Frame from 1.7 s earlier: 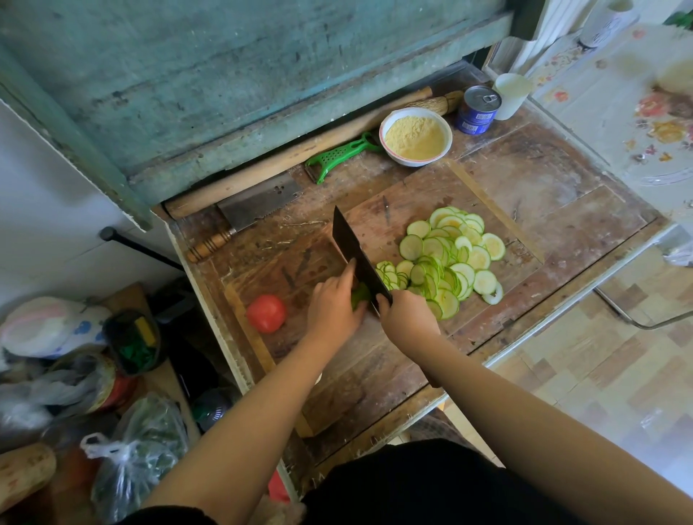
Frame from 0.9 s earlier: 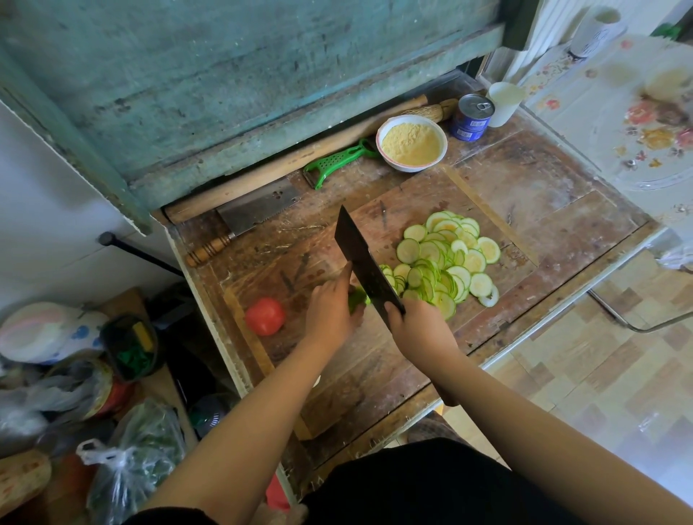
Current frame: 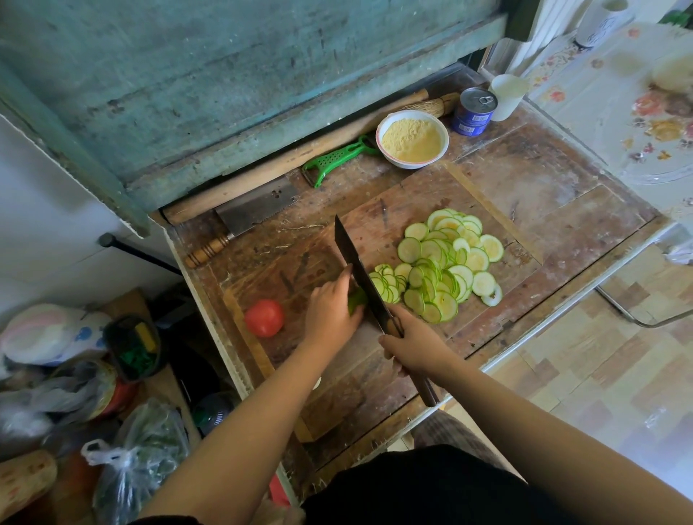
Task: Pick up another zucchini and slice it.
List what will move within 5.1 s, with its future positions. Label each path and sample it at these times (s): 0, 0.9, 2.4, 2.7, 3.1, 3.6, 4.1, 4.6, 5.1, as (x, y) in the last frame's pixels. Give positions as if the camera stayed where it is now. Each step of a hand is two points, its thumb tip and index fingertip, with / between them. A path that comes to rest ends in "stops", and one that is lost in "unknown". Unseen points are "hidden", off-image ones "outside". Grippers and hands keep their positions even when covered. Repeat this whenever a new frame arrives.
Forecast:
dark-bladed cleaver: (363, 273) (386, 266) (372, 266) (379, 258) (380, 261) (368, 261) stops
left hand: (361, 302)/(346, 263) (368, 308)/(366, 293) (369, 306)/(365, 292) (368, 307)/(366, 274) (371, 307)/(366, 273) (369, 307)/(362, 269) (369, 306)/(362, 275) (371, 305)/(363, 270) (370, 307)/(360, 268)
right hand: (381, 335)/(380, 300) (412, 296)/(420, 326) (397, 290)/(403, 326) (408, 288)/(415, 322) (410, 288)/(416, 323) (394, 286)/(403, 321) (405, 289)/(411, 325) (401, 287)/(413, 322) (397, 288)/(403, 326)

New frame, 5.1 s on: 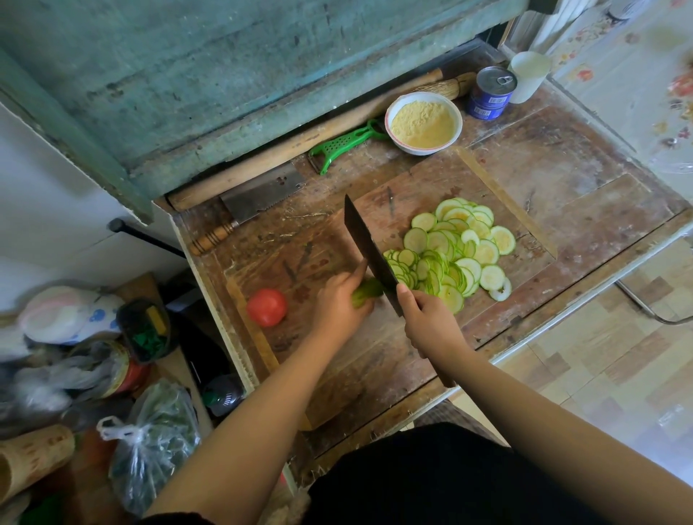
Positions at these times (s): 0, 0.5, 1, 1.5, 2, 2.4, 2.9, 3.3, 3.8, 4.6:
dark-bladed cleaver: (374, 254) (379, 255) (377, 258) (369, 253) (381, 254) (378, 256) (384, 271) (382, 266) (379, 258) (375, 258)
left hand: (372, 298)/(363, 258) (372, 298)/(367, 260) (373, 299)/(367, 264) (372, 297)/(364, 257) (374, 295)/(363, 263) (373, 299)/(361, 289) stops
right hand: (398, 281)/(404, 320) (408, 283)/(413, 318) (404, 285)/(412, 321) (396, 281)/(403, 317) (404, 310)/(409, 322) (402, 311)/(413, 326) (400, 312)/(421, 340) (410, 309)/(420, 334) (405, 305)/(415, 330) (400, 304)/(407, 326)

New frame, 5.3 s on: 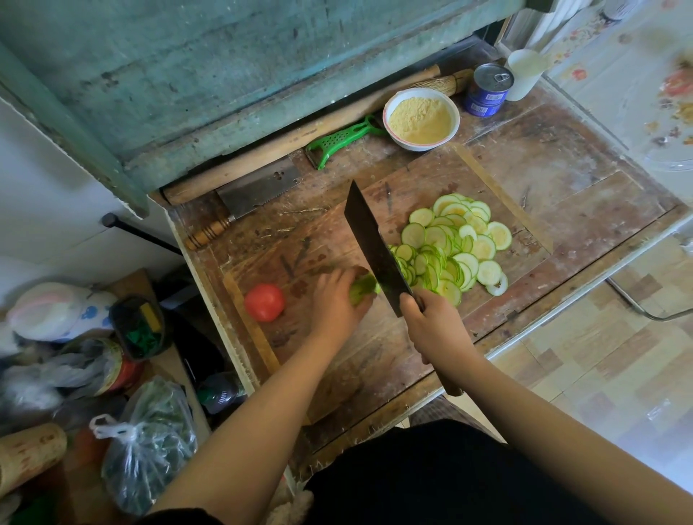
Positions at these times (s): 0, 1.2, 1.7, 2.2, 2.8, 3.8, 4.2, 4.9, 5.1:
left hand: (372, 292)/(363, 274) (372, 293)/(363, 259) (370, 289)/(360, 258) (371, 291)/(360, 258) (372, 290)/(361, 256) (371, 289)/(361, 255) (370, 290)/(361, 257) (371, 289)/(357, 258) (369, 286)/(353, 253)
right hand: (402, 295)/(409, 319) (403, 299)/(408, 323) (394, 298)/(399, 320) (401, 298)/(409, 322) (404, 301)/(412, 323) (402, 300)/(411, 325) (401, 302)/(406, 325) (386, 295)/(395, 317) (392, 294)/(399, 317)

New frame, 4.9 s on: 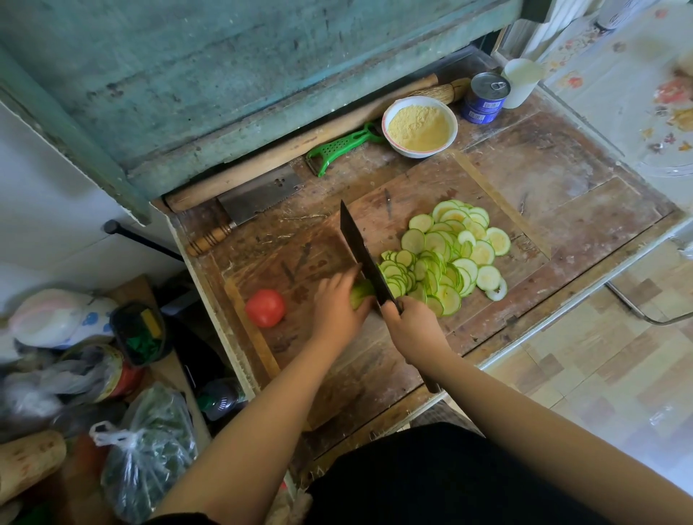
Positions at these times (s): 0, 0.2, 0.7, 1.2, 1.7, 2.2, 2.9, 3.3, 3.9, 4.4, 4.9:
right hand: (386, 300)/(395, 322) (392, 299)/(400, 322) (399, 307)/(405, 330) (393, 308)/(405, 330) (398, 308)/(406, 330) (400, 311)/(408, 335) (388, 301)/(396, 324) (396, 309)/(403, 333) (392, 311)/(399, 331) (396, 310)/(402, 332) (384, 307)/(394, 329)

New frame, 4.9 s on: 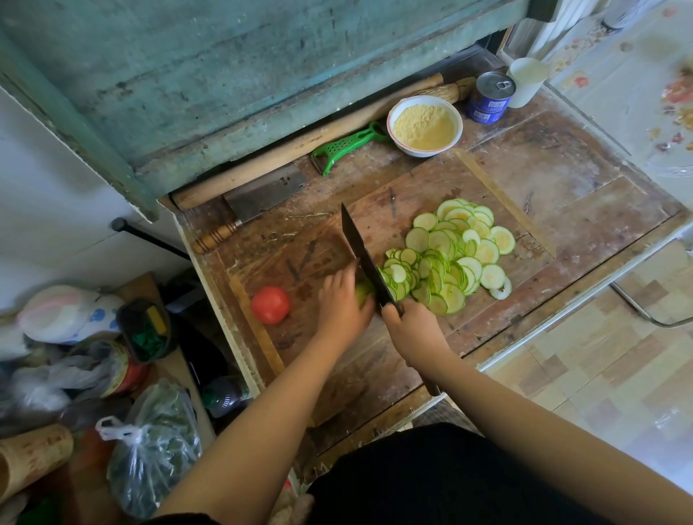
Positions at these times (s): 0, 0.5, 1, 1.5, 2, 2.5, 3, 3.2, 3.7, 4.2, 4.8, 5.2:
left hand: (370, 292)/(355, 257) (370, 292)/(357, 256) (372, 292)/(356, 258) (369, 292)/(355, 257) (371, 290)/(352, 261) (366, 301)/(353, 286) stops
right hand: (388, 305)/(398, 327) (400, 308)/(407, 330) (391, 306)/(399, 328) (399, 308)/(408, 329) (392, 309)/(402, 327) (400, 309)/(411, 329) (394, 307)/(406, 326) (386, 304)/(396, 325) (401, 312)/(410, 332) (401, 315)/(413, 334) (401, 315)/(412, 334) (392, 308)/(404, 329)

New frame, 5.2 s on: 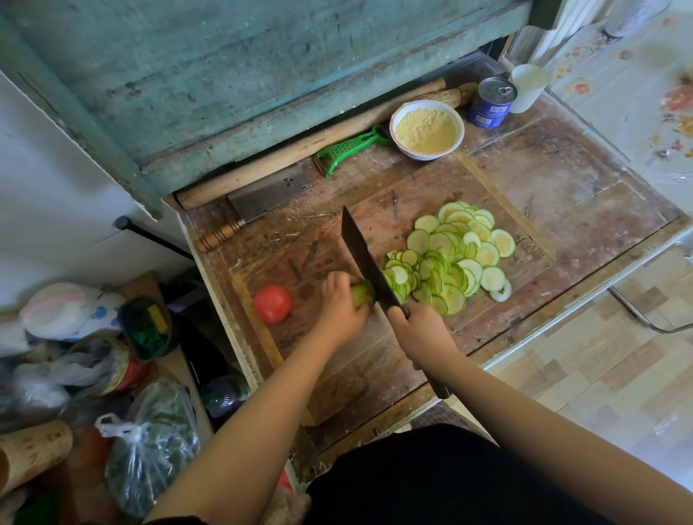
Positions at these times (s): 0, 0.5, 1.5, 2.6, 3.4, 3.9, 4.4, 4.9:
right hand: (393, 308)/(405, 328) (401, 306)/(405, 327) (391, 305)/(405, 327) (400, 315)/(411, 333) (382, 301)/(393, 321) (394, 310)/(405, 330) (395, 309)/(407, 330) (402, 324)/(412, 342)

